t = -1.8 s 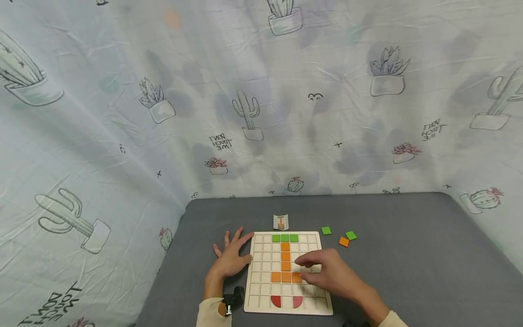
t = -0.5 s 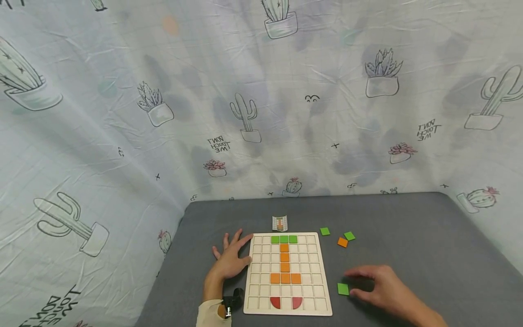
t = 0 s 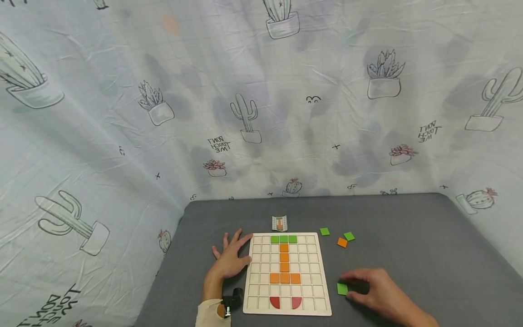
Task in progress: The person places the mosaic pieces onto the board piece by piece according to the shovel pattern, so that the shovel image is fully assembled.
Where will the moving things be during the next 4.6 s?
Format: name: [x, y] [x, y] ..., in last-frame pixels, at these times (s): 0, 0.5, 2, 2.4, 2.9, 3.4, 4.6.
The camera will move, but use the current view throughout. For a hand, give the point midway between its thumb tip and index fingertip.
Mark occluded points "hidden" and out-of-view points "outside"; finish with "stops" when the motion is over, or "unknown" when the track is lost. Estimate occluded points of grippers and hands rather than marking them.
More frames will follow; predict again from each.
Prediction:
green square tile: [342, 289] [342, 289] [340, 276] [329, 268] [312, 270] [301, 282] [296, 289]
right hand: [341, 291] [340, 293] [341, 279] [330, 273] [312, 273] [300, 285] [293, 295]

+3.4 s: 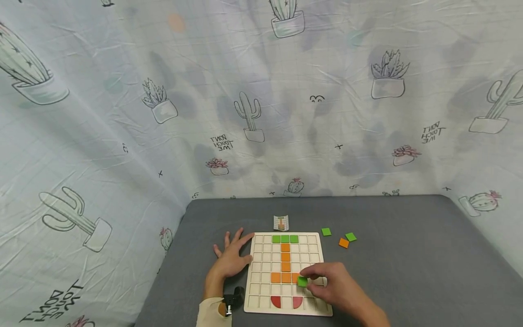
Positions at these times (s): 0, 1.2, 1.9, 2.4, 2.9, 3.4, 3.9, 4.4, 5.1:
right hand: [301, 285] [295, 294] [293, 295] [297, 290] [316, 278] [337, 262] [349, 243] [348, 237] [348, 239]

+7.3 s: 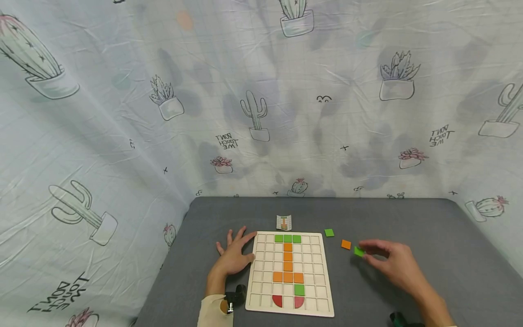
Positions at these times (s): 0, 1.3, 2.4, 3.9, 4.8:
green square tile: [360, 252] [333, 262] [285, 282] [277, 288] [277, 289]
right hand: [360, 255] [333, 265] [282, 285] [272, 293] [302, 281]

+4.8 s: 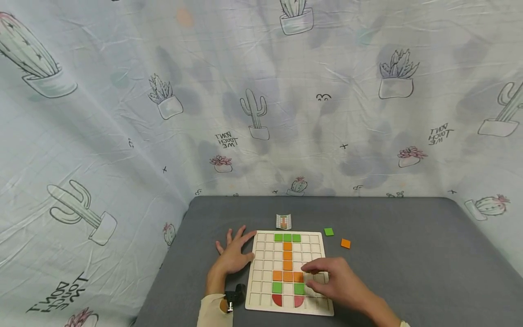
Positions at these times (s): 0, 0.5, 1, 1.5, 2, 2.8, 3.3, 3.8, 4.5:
orange square tile: [346, 243] [346, 243] [346, 243] [346, 244] [346, 244] [345, 243] [332, 253] [319, 263] [298, 280]
right hand: [302, 280] [332, 266] [349, 247] [348, 242] [344, 245] [345, 245] [333, 255] [319, 266] [296, 284]

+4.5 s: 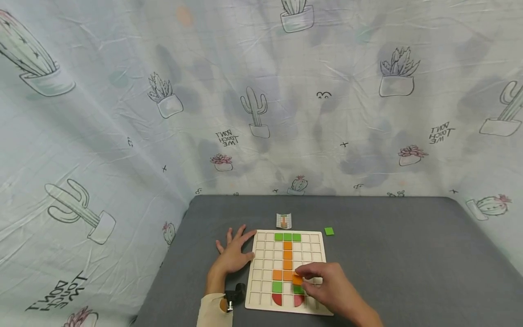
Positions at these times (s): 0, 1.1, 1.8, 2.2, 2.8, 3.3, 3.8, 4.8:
orange square tile: [297, 280] [288, 286] stops
right hand: [296, 283] [285, 293] [289, 283] [285, 286] [284, 284] [304, 267] [323, 244] [297, 282]

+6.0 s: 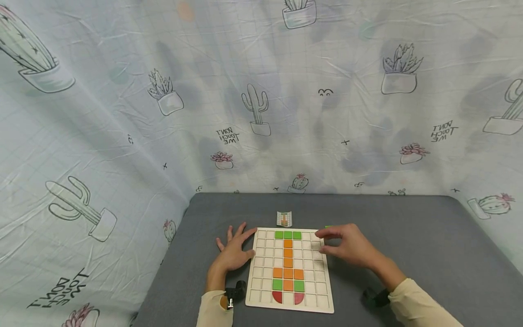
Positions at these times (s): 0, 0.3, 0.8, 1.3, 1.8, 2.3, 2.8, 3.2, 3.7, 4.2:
green square tile: [328, 226] [328, 226] [328, 226] [331, 231] [331, 232] [330, 232] [331, 236] [327, 255] [311, 277] [295, 296]
right hand: [316, 246] [323, 238] [331, 232] [332, 230] [331, 231] [329, 232] [331, 236] [329, 255] [312, 278] [293, 299]

